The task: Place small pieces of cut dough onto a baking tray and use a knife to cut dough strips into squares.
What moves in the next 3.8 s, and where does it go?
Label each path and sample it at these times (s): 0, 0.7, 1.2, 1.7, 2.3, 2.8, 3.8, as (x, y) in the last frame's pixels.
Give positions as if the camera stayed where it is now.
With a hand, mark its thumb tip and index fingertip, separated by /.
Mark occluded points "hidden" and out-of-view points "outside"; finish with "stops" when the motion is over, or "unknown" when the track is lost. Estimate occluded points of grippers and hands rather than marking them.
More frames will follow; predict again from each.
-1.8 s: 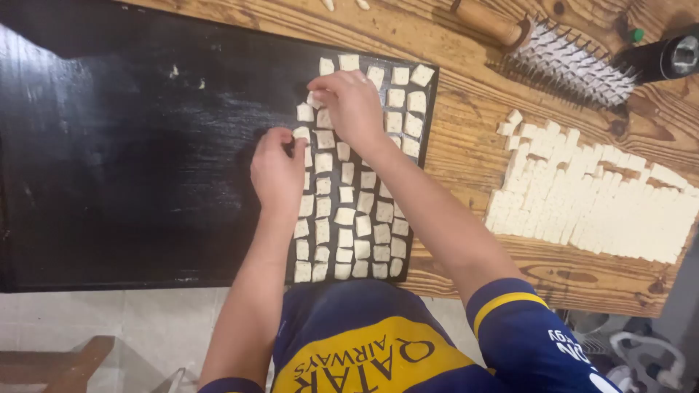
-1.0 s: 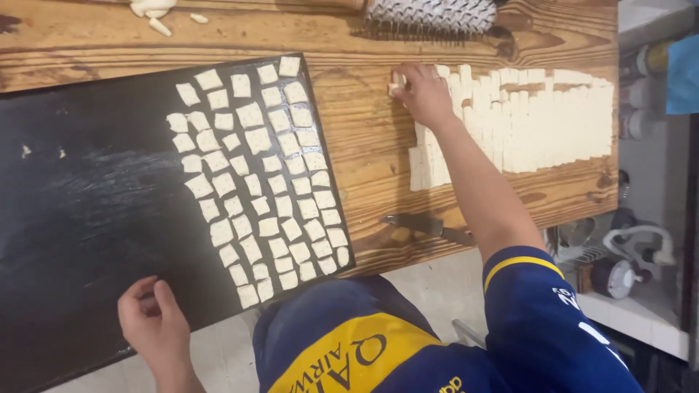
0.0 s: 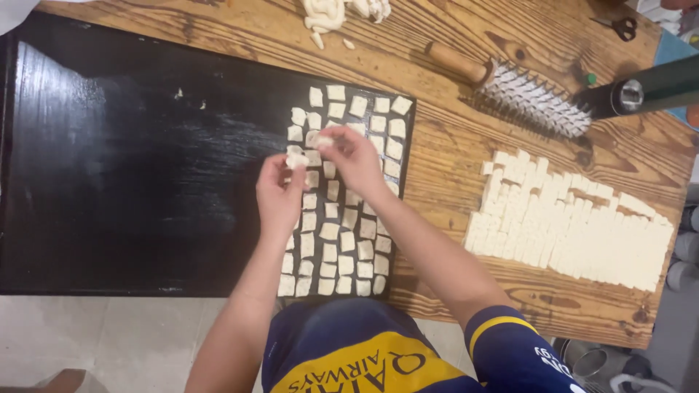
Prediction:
small dough square: (321, 141) (294, 84) (297, 79) stops
small dough square: (296, 159) (291, 95) stops
short dough strip: hidden hidden hidden (477, 243) (446, 257) (235, 316) (245, 315)
left hand: (301, 166)/(293, 157) (291, 95)/(286, 99) (291, 94)/(274, 88) (452, 254)/(454, 234) (441, 263)/(443, 253) (236, 321)/(234, 302) (250, 319)/(243, 300)
right hand: (317, 147)/(319, 130) (297, 79)/(297, 79) (379, 103)/(381, 88) (471, 240)/(481, 225) (456, 257)/(458, 245) (273, 289)/(278, 274) (252, 275)/(259, 270)

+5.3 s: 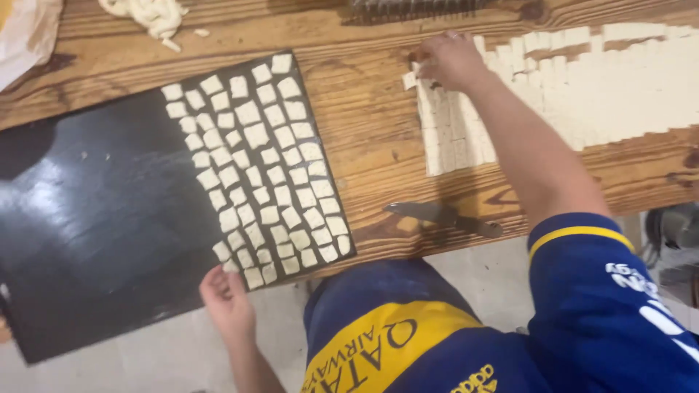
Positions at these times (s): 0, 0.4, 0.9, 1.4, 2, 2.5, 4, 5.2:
scored dough strip: (428, 72) (428, 76) (428, 80) (399, 142) (214, 289) (185, 268) (167, 207) hidden
left hand: (232, 274)/(221, 268) (237, 271)/(224, 268) (249, 287)/(242, 280) (259, 282)/(264, 259) (217, 293)/(212, 273) (190, 278)/(181, 260) (168, 210)/(158, 207) (213, 222)/(227, 229)
right hand: (414, 73)/(417, 62) (423, 83)/(409, 56) (423, 93)/(425, 81) (397, 152)/(410, 135) (221, 258)/(220, 240) (178, 235)/(172, 224) (159, 187)/(150, 179) (419, 142)/(416, 116)

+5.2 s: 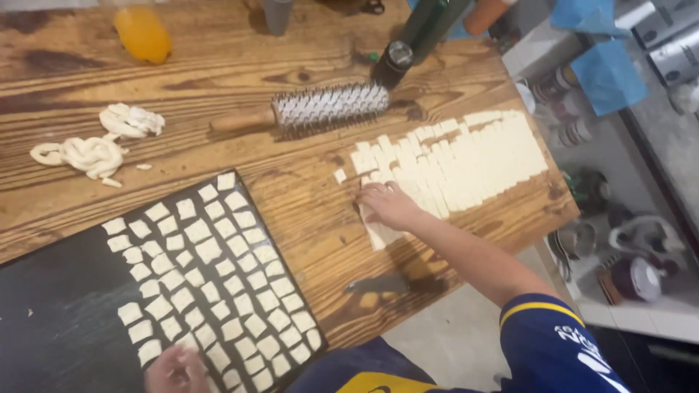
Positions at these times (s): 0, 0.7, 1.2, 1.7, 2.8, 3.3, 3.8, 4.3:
scored dough strip: (371, 224) (383, 206) (305, 270) outside (112, 356) (111, 335) (83, 312) (76, 242)
left hand: (184, 349)/(197, 353) (385, 235)/(377, 218) (301, 266)/(304, 259) outside (122, 361)/(98, 346) (113, 340)/(101, 329) (88, 314)/(73, 308) (79, 299)/(43, 280)
right hand: (367, 222)/(359, 201) (387, 222)/(389, 220) (318, 262)/(306, 258) (169, 307)/(165, 296) (94, 292)/(91, 287) (74, 284)/(63, 271) (80, 265)/(75, 257) (62, 244)/(66, 237)

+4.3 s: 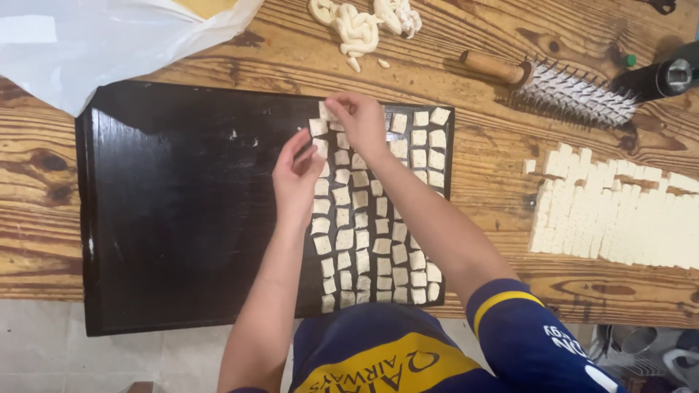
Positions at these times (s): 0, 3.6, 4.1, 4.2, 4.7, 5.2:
scored dough strip: (327, 110) (396, 130) stops
scored dough strip: (542, 216) (542, 216) (541, 199) (547, 205) (574, 222) (473, 278)
left hand: (325, 162)/(306, 132) (295, 300)/(293, 286) (561, 249)/(553, 220) (561, 241)/(549, 214) (578, 246)/(581, 219) (495, 285)/(493, 274)
right hand: (321, 106)/(323, 101) (538, 252)/(539, 242) (547, 205)/(555, 187) (553, 208)/(563, 190) (589, 217)/(594, 202) (492, 269)/(492, 259)

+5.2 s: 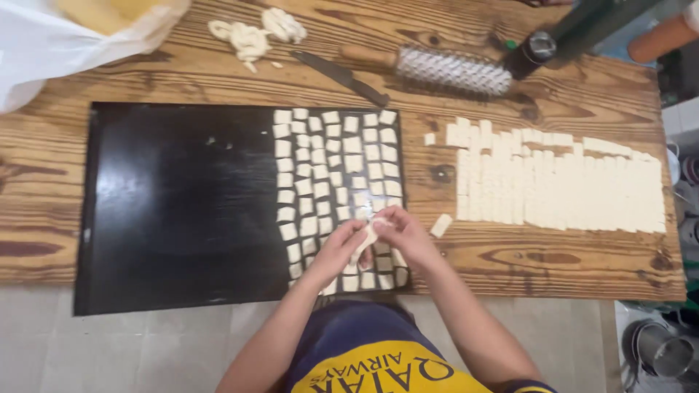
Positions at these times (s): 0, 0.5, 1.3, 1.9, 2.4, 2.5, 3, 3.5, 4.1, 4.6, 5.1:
scored dough strip: (365, 240) (239, 304) (258, 307) (257, 290) (257, 233) hidden hidden hidden hidden hidden hidden
scored dough strip: hidden hidden hidden hidden hidden hidden (463, 177) (470, 170) (400, 216) (260, 264) (252, 230)
left hand: (371, 236)/(375, 228) (239, 309)/(242, 288) (259, 308)/(261, 293) (257, 291)/(252, 279) (241, 281)/(235, 261) (231, 282)/(230, 265) (335, 239)/(337, 236) (470, 183)/(465, 169) (397, 231)/(396, 229) (263, 269)/(265, 251) (256, 237)/(257, 225)
right hand: (373, 225)/(376, 217) (276, 263)/(277, 252) (255, 276)/(259, 267) (257, 259)/(257, 247) (256, 236)/(255, 224) (268, 228)/(267, 214) (489, 162)/(461, 148) (473, 161)/(472, 159) (406, 201)/(404, 190) (265, 214)/(264, 201) (247, 214)/(247, 207)

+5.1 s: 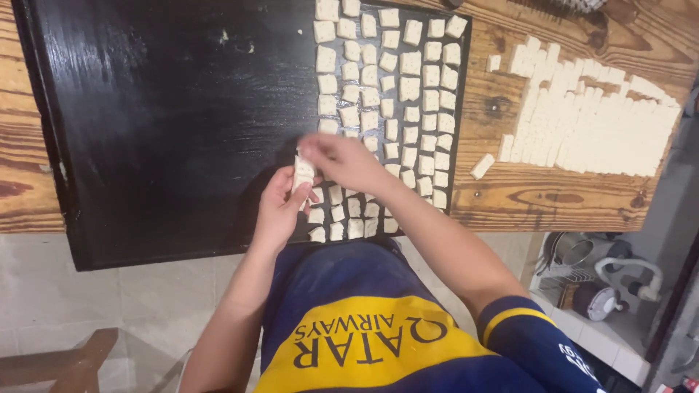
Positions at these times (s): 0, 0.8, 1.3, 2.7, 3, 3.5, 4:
scored dough strip: (304, 175) (295, 159) (306, 152) hidden hidden hidden hidden
small dough square: hidden hidden hidden (537, 64) (538, 66) (512, 92) (415, 81)
small dough square: hidden hidden hidden hidden hidden (546, 74) (477, 67)
left hand: (309, 185)/(307, 168) (300, 168)/(289, 150) (307, 150)/(292, 140) (393, 139)/(388, 130) (516, 132)/(507, 123) (507, 107)/(513, 79) (408, 81)/(413, 71)
right hand: (303, 158)/(300, 148) (305, 128)/(305, 122) (303, 115)/(305, 104) (543, 65)/(542, 38) (543, 75)/(542, 72) (553, 78)/(542, 70) (478, 72)/(481, 60)

